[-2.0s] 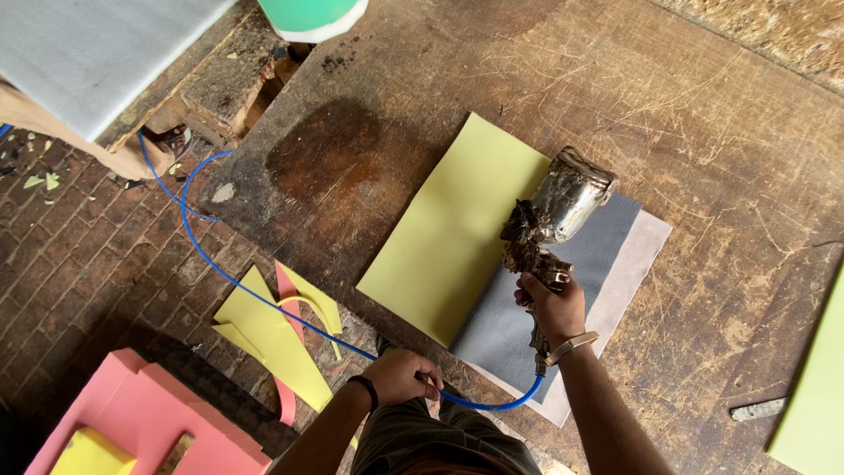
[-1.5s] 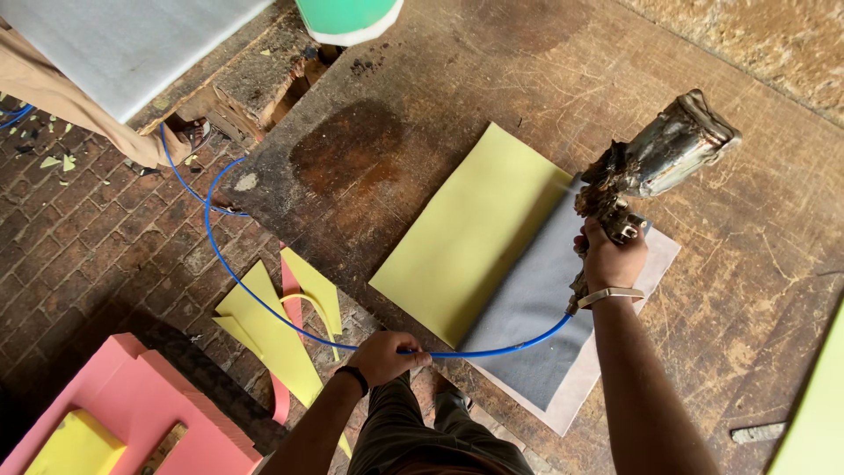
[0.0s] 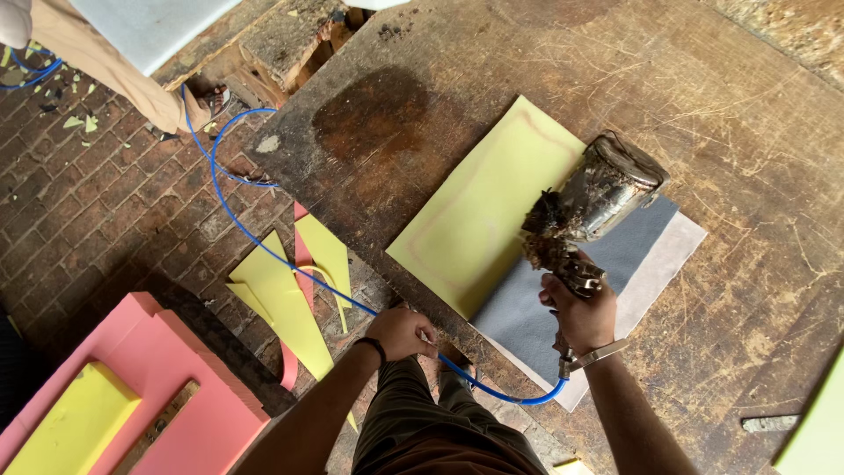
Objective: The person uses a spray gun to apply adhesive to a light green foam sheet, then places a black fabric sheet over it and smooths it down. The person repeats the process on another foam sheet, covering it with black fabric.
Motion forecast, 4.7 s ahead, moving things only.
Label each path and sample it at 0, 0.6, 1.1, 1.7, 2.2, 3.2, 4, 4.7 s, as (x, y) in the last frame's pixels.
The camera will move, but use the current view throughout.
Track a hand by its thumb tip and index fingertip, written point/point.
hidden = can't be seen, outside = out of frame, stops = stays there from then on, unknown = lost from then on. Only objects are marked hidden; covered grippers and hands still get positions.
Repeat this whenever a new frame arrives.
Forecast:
metal spray gun: (578, 222) (602, 187) (636, 192) (587, 150) (437, 73) (383, 15) (389, 21) (389, 21)
blue air hose: (316, 281) (312, 264) (316, 271) (268, 259) (219, 168) (238, 111) (243, 137) (243, 137)
dark fabric sheet with pale backing: (607, 284) (607, 284) (607, 284) (607, 284) (607, 284) (607, 284) (591, 224) (658, 250)
left hand: (438, 356)/(430, 341) (445, 330)/(436, 316) (452, 328)/(443, 314) (383, 262)/(364, 275) (364, 148)/(371, 129) (321, 48)/(329, 25) (526, 275)/(538, 251) (453, 254)/(460, 235)
right hand: (552, 282)/(570, 255) (576, 247)/(598, 219) (598, 240)/(618, 217) (539, 182)/(564, 165) (363, 103)/(403, 78) (488, 188)/(501, 184) (564, 284)/(568, 290) (593, 221)/(588, 225)

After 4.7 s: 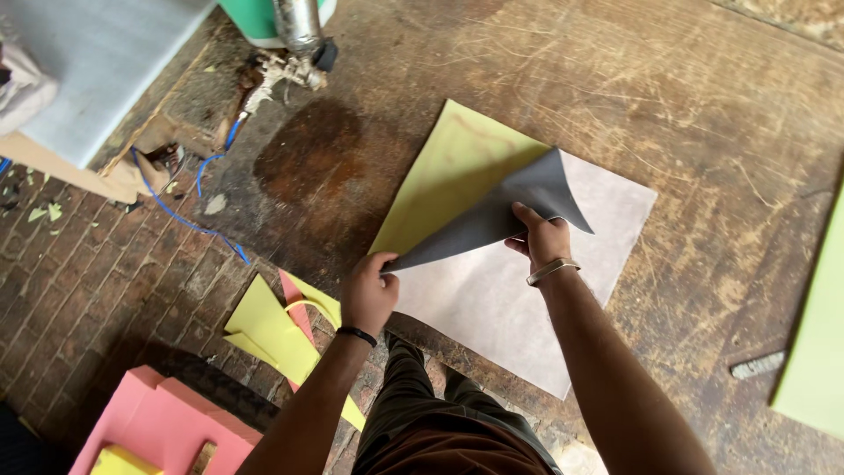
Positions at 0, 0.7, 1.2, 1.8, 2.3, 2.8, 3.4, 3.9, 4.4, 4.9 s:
metal spray gun: (293, 50) (293, 50) (293, 50) (293, 50) (293, 50) (293, 50) (293, 50) (293, 50) (293, 50) (317, 43)
blue air hose: (208, 232) (208, 232) (208, 232) (208, 232) (208, 232) (208, 232) (208, 232) (208, 232) (208, 232) (101, 126)
dark fabric sheet with pale backing: (514, 257) (518, 238) (521, 219) (510, 233) (512, 238) (499, 230) (494, 231) (430, 215) (449, 207) (453, 214)
left hand: (390, 271)/(391, 250) (478, 242)/(474, 213) (494, 176)/(498, 138) (482, 132)/(480, 96) (454, 226)/(451, 190) (446, 243)/(436, 203) (509, 331)/(508, 286) (360, 241)/(354, 229) (291, 125)/(259, 98) (299, 105)/(301, 103)
right hand: (519, 205)/(518, 208) (457, 176)/(456, 183) (451, 169)/(453, 166) (471, 160)/(490, 132) (388, 311)/(376, 283) (493, 324)/(499, 293) (544, 317)/(561, 299) (449, 253)/(457, 237) (380, 249)/(397, 206) (375, 242)/(396, 204)

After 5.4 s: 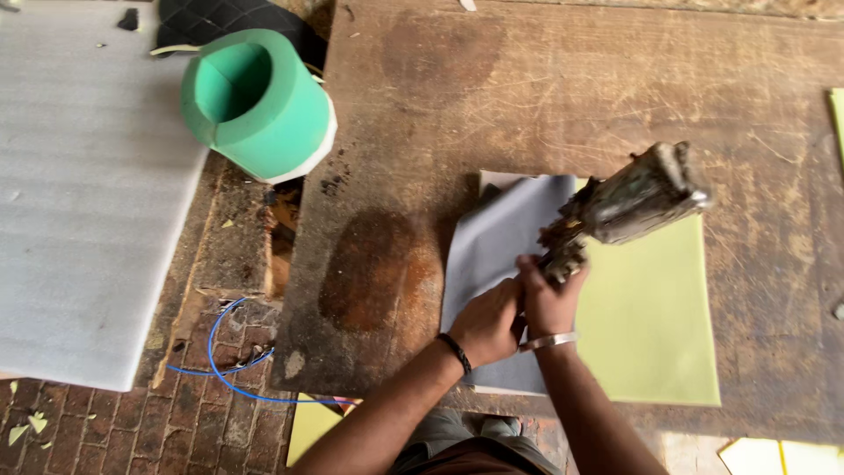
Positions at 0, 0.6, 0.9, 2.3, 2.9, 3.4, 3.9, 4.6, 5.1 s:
metal spray gun: (604, 218) (708, 224) (772, 216) (756, 376) (783, 386) outside outside (376, 223) (318, 200)
blue air hose: (251, 395) (294, 443) (351, 445) (403, 457) (413, 470) (419, 470) outside (200, 428) (206, 358)
left hand: (529, 312)/(527, 289) (496, 391)/(491, 382) (534, 398)/(529, 389) outside/(586, 465) outside outside/(611, 470) (558, 461)/(554, 444) (343, 300)/(349, 298) (307, 268)/(319, 255)
right hand: (526, 256)/(559, 240) (656, 262)/(659, 262) (710, 262)/(714, 263) (716, 429)/(716, 409) (751, 441)/(751, 428) (789, 449)/(796, 439) (765, 380)/(767, 375) (337, 315)/(373, 256) (442, 334)/(447, 317)

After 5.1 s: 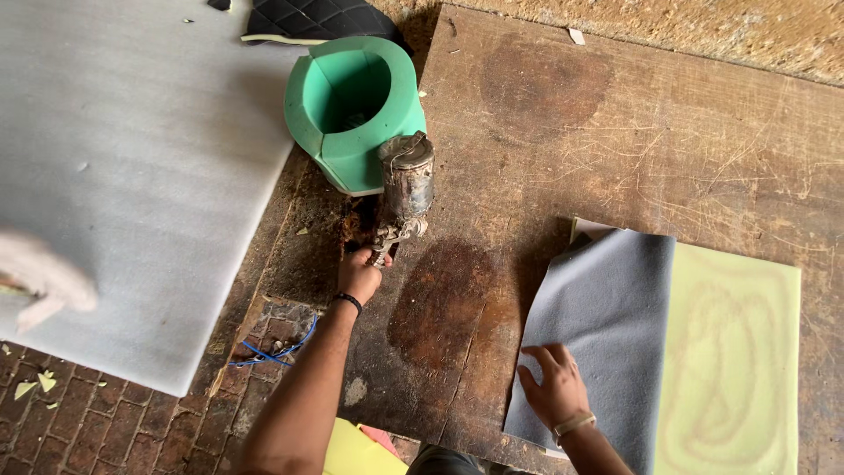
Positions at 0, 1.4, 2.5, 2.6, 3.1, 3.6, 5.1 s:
metal spray gun: (401, 205) (413, 179) stops
blue air hose: (270, 354) (274, 327) stops
dark fabric sheet with pale backing: (600, 336) (652, 339) (684, 340) (688, 342) (703, 335) (704, 345) (704, 345)
left hand: (375, 272)/(390, 260) (652, 403)/(641, 359) (683, 332)/(679, 288) (658, 313)/(654, 270) (649, 301)/(636, 258) (649, 300)/(643, 257) (648, 412)/(640, 367)
right hand: (520, 366)/(525, 349) outside (669, 372)/(661, 348) (676, 346)/(667, 327) (752, 252)/(792, 226) (746, 295)/(786, 276) (736, 450)/(779, 429)

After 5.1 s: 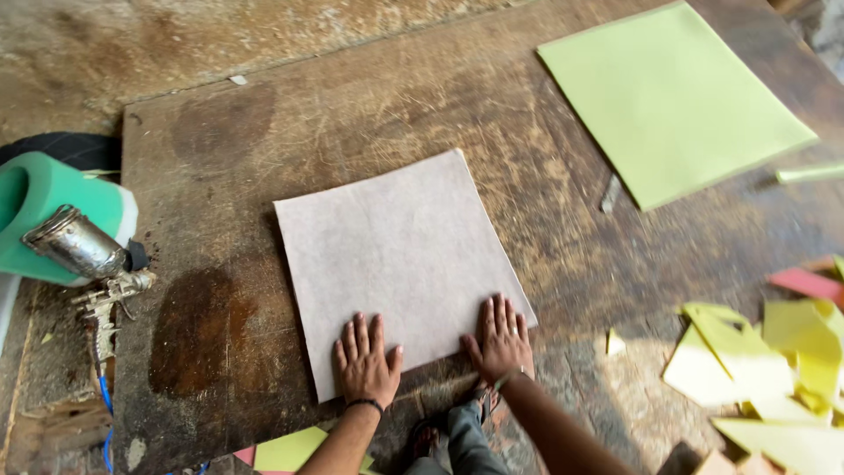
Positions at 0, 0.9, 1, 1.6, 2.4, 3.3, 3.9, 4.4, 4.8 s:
crumpled black cloth: hidden hidden hidden (481, 256) (496, 244) (606, 376) (586, 370) (603, 407) outside
left hand: (398, 345)/(373, 313) (525, 381)/(501, 331) (546, 385)/(533, 338) (468, 328)/(465, 314) (477, 272)/(468, 258) (484, 350)/(483, 340) (445, 345)/(448, 342) (492, 384)/(491, 359) outside
right hand: (465, 333)/(492, 297) (610, 464)/(610, 445) (625, 464)/(623, 449) (544, 446)/(544, 429) (541, 429)/(555, 411) (603, 400)/(609, 395) (599, 398)/(605, 395) (613, 443)/(606, 435) outside

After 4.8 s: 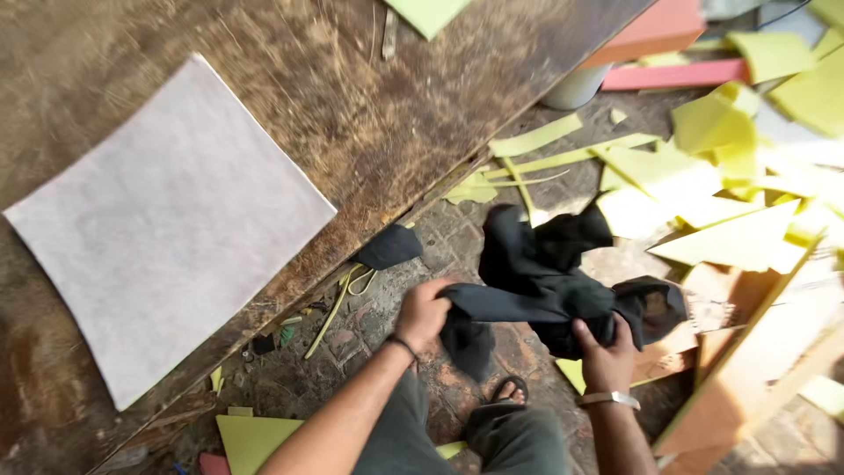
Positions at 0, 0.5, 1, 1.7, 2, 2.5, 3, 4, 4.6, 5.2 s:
crumpled black cloth: (554, 284) (623, 396) (486, 459) (375, 381) (366, 311) (346, 386) (241, 474) outside (368, 325) outside
left hand: (444, 300)/(457, 282) (240, 327)/(242, 305) (407, 474)/(420, 352) (301, 374)/(290, 329) (211, 438)/(236, 404) outside/(124, 461) (191, 466)/(163, 412) outside outside (270, 418)/(237, 361)
right hand: (580, 321)/(594, 310) (729, 308)/(741, 287) (544, 266)/(541, 255) (500, 269)/(489, 276) (624, 111)/(609, 113) (606, 157)/(628, 130) (373, 311)/(367, 274) (455, 322)/(452, 304) (589, 43)/(580, 32) (307, 406)/(303, 383)

